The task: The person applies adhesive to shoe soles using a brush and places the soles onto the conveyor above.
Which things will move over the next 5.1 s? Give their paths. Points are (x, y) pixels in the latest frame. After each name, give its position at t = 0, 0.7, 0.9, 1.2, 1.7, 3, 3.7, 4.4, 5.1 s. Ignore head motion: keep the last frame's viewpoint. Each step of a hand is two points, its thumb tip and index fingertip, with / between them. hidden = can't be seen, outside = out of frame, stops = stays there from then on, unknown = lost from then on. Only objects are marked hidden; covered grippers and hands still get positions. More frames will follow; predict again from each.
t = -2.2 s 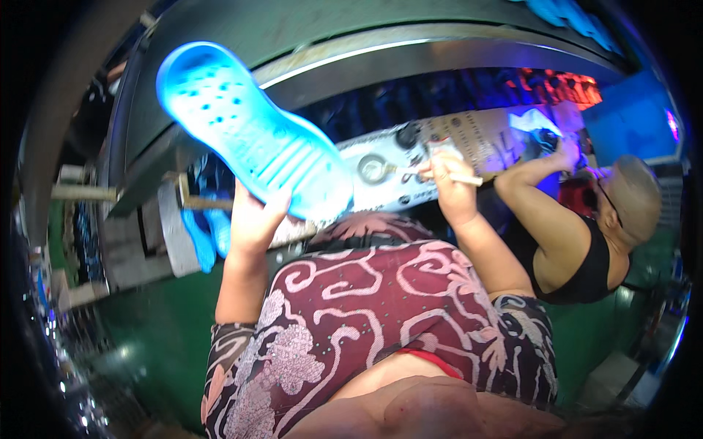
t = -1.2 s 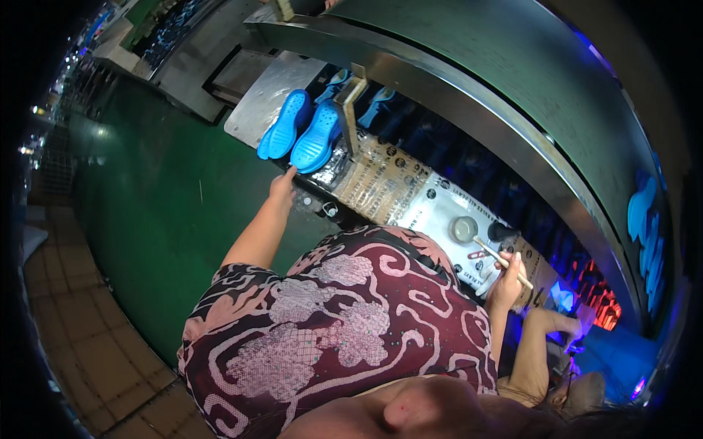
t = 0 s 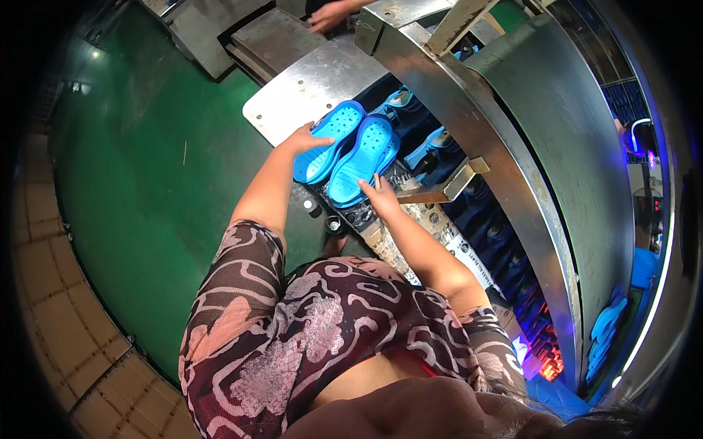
wooden-handled glue brush: hidden (375, 233) (402, 248) (440, 256) (478, 321) (499, 337) (496, 335) (488, 334) (489, 337)
stack of blue shoe soles: (364, 161) (368, 229) (396, 245) (416, 237) (416, 234) (509, 248) (509, 258) (504, 270) (506, 281)
stack of blue shoe soles: (327, 142) (343, 238) (388, 254) (436, 228) (458, 262) stops
left hand: (333, 141)/(315, 125) (332, 239)/(326, 230) (363, 252)/(358, 242) (392, 211)/(387, 184) (400, 240)/(395, 224) (475, 283)/(479, 262) (468, 287)/(484, 266) (465, 292)/(481, 272) (468, 291)/(487, 278)
right hand: (358, 184)/(381, 179) (371, 242)/(384, 224) (395, 255)/(406, 242) (431, 260)/(437, 252) (491, 321)/(477, 313) (511, 336)/(502, 329) (500, 329)/(493, 327) (487, 328)/(484, 328) (491, 329)/(487, 329)

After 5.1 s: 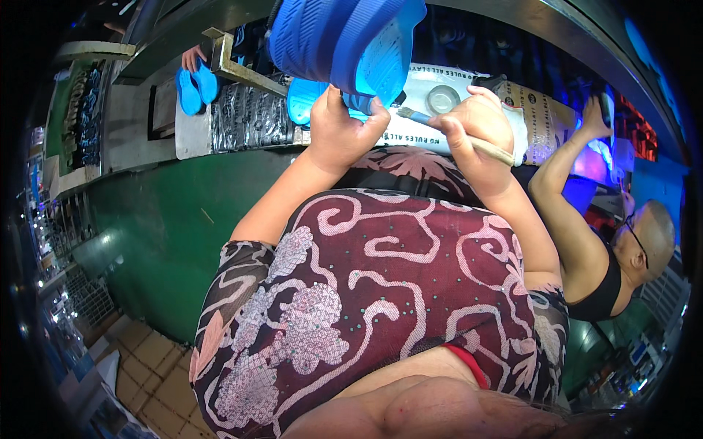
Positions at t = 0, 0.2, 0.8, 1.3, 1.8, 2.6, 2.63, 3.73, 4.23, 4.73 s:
wooden-handled glue brush: (454, 133) (452, 125) (469, 111) (526, 148) (505, 138) (496, 132) (498, 134) (439, 122) stops
stack of blue shoe soles: (351, 49) (355, 48) (340, 37) outside hidden hidden hidden hidden hidden hidden
stack of blue shoe soles: (302, 102) (302, 102) (302, 102) (302, 102) (302, 102) (300, 101) (297, 99) (320, 49) stops
left hand: (376, 103)/(360, 70) (378, 104)/(364, 72) (368, 90)/(348, 58) (488, 32)/(492, 16) (346, 47)/(351, 48) (290, 132)/(293, 124) (291, 135)/(292, 125) (348, 105)/(337, 83) (348, 104)/(340, 85) (355, 103)/(338, 79)
right hand: (439, 121)/(442, 125) (437, 114)/(440, 118) (456, 98)/(455, 104) (526, 133)/(512, 134) (516, 126)/(500, 130) (501, 111)/(486, 118) (501, 112)/(486, 118) (430, 107)/(431, 115) (417, 116)/(426, 121) (417, 110)/(419, 116)

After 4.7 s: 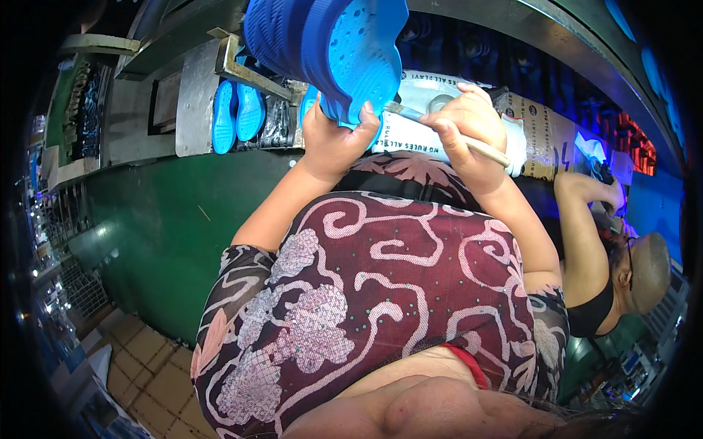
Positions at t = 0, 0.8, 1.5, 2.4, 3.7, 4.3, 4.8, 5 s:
wooden-handled glue brush: (448, 132) (512, 148) (513, 161) (504, 151) (448, 125) (441, 134) (442, 129) (446, 134)
stack of blue shoe soles: (338, 53) (343, 7) hidden hidden hidden hidden hidden hidden
stack of blue shoe soles: hidden hidden (329, 65) (336, 99) (308, 53) (295, 51) (286, 54) (283, 54)
left hand: (370, 109)/(355, 85) (381, 90)/(373, 49) (422, 61)/(430, 53) (322, 134)/(330, 125) (346, 108)/(333, 83) (350, 102)/(334, 79) (347, 99)/(330, 76) (348, 101)/(328, 76)
right hand: (433, 120)/(434, 126) (504, 129)/(494, 134) (520, 147)/(501, 151) (510, 135)/(493, 141) (430, 117)/(432, 123) (421, 123)/(425, 126) (426, 121)/(426, 125) (432, 117)/(430, 124)

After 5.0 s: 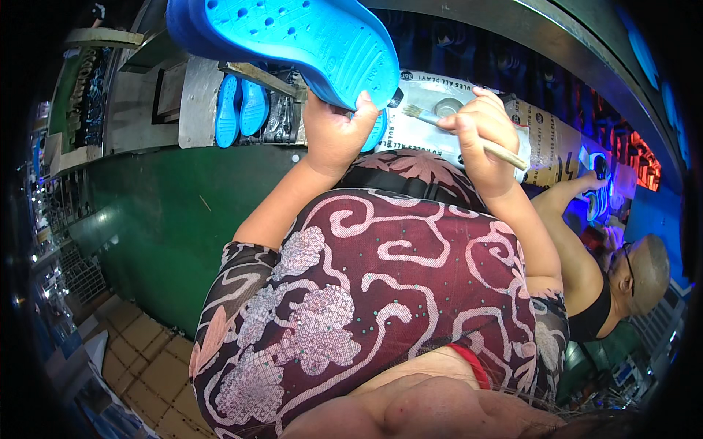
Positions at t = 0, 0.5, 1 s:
wooden-handled glue brush: (466, 136) (517, 169) (512, 176)
stack of blue shoe soles: (305, 42) outside hidden
left hand: (367, 96)/(347, 69) (403, 94)/(396, 53) (592, 39)/(587, 42)
right hand: (453, 118)/(450, 125) (524, 151)/(505, 154) (518, 161)/(501, 161)

